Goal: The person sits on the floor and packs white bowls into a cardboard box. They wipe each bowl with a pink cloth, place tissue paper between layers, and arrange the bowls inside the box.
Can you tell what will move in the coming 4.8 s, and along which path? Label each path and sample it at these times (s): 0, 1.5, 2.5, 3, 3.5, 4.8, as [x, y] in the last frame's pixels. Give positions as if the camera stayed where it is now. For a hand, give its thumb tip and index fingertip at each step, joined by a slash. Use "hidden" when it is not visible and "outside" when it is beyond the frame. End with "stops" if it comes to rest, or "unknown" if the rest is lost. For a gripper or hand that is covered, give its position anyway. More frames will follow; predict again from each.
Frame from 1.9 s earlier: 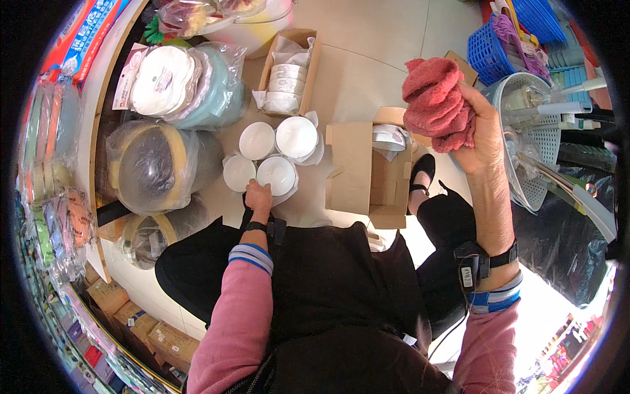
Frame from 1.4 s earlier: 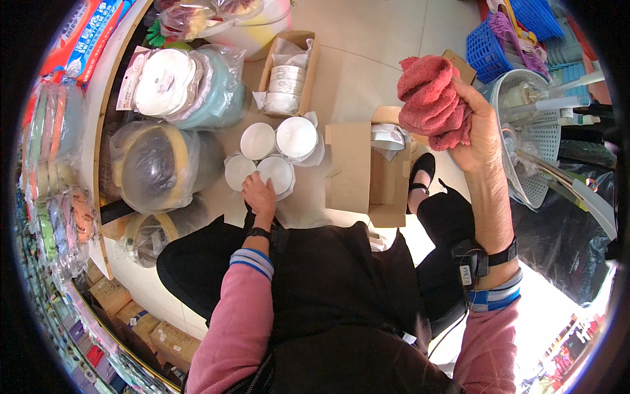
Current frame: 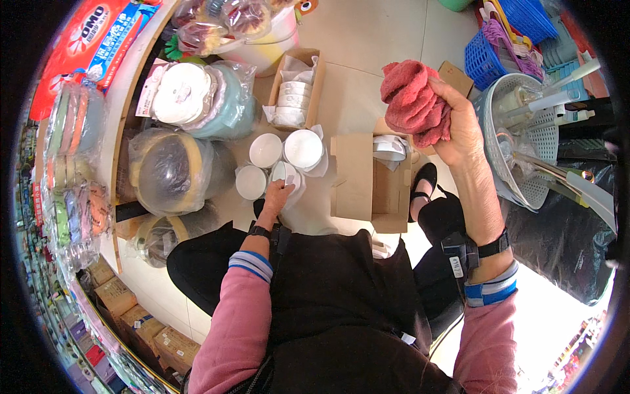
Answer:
pink cloth: [414, 100] [337, 116] [332, 137] [311, 174] [329, 183] [282, 169]
white bowl: [285, 178] [332, 158] [278, 127] [273, 133] [285, 130] [301, 144]
left hand: [292, 187]/[290, 188] [319, 175]/[328, 175] [250, 127]/[264, 112] [236, 128]/[249, 113] [308, 174]/[305, 163] [269, 126]/[282, 116]
right hand: [434, 78]/[417, 72] [344, 102]/[320, 105] [337, 111]/[336, 99] [324, 170]/[317, 181] [311, 147]/[318, 134] [293, 172]/[278, 164]

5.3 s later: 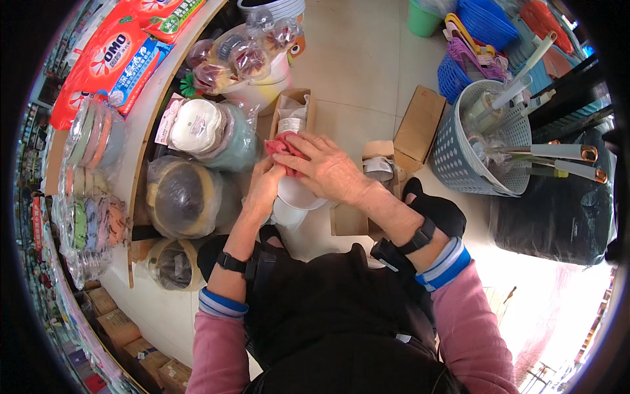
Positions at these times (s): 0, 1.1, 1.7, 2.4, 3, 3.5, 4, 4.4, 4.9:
pink cloth: [283, 153] [341, 203] [380, 178] [405, 168] [422, 170] [411, 170] [415, 169] [415, 166] [409, 162]
white bowl: [300, 183] [274, 156] [362, 122] [411, 107] [437, 116] [425, 115] [430, 117] [429, 114] [419, 102]
white tissue paper sheet: [292, 107] [292, 107] [292, 107] [292, 107] [292, 107] [295, 105] [298, 99] [289, 95] [294, 94]
left hand: [286, 167]/[293, 156] [251, 157]/[254, 141] [294, 199]/[289, 197] [288, 150]/[287, 144] [287, 116]/[290, 111] [279, 113]/[277, 113] [305, 104]/[298, 94] [279, 86]/[278, 87] [280, 103]/[287, 95]
right hand: [301, 169]/[282, 151] [317, 186]/[321, 194] [381, 137]/[382, 147] [411, 125]/[404, 132] [430, 132]/[425, 136] [419, 128]/[416, 134] [424, 130]/[420, 137] [425, 126]/[419, 132] [419, 120]/[411, 126]

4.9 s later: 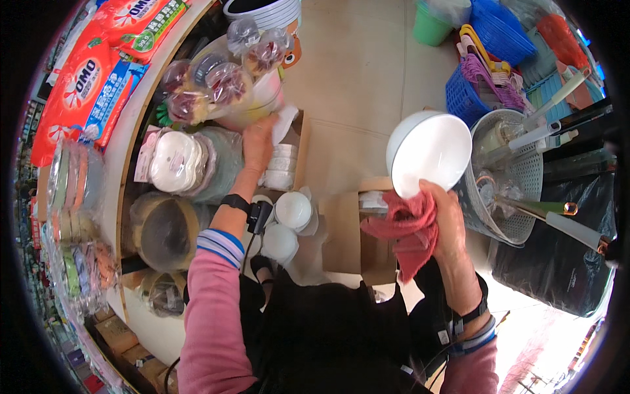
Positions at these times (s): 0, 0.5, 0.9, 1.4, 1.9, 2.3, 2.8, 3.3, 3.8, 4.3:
pink cloth: [408, 229] [401, 230] [400, 227] [405, 214] [372, 240] [363, 258] [368, 261] [370, 256] [372, 258] [376, 260]
white bowl: [429, 155] [424, 152] [417, 150] [431, 139] [373, 164] [317, 234] [321, 241] [323, 237] [324, 236] [330, 236]
white tissue paper sheet: [282, 123] [279, 171] [279, 167] [262, 191] [262, 192] [301, 198] [317, 207] [326, 200] [328, 202] [344, 200]
left hand: [268, 132]/[275, 122] [296, 212]/[295, 199] [305, 182]/[314, 173] [248, 174]/[245, 169] [248, 178]/[242, 177] [289, 205]/[290, 208] [298, 221]/[290, 226] [297, 219]/[293, 218] [317, 254]/[314, 216] [322, 246]/[322, 209]
right hand: [427, 182]/[416, 181] [422, 185]/[411, 190] [416, 181]/[404, 187] [428, 172]/[413, 175] [383, 195]/[373, 195] [347, 224]/[353, 221] [345, 230]/[352, 227] [354, 223]/[358, 219] [356, 219]/[361, 217] [358, 221]/[364, 220]

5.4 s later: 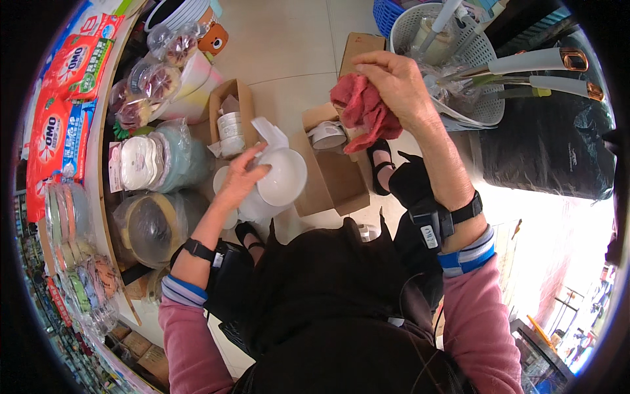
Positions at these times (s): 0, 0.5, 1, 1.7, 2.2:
pink cloth: [364, 110] [378, 123] [381, 121] [383, 131] [378, 177]
white bowl: [281, 176] [339, 189] [340, 172] [331, 171] [329, 171]
white tissue paper sheet: [269, 148] [334, 191] [347, 179] [341, 174] [339, 173]
left hand: [269, 169]/[268, 147] [333, 177]/[341, 165] [339, 171]/[344, 156] [330, 161]/[337, 151] [326, 169]/[339, 157]
right hand: [362, 67]/[356, 63] [376, 82]/[370, 80] [380, 88]/[374, 83] [386, 102]/[377, 101] [365, 162]/[348, 148]

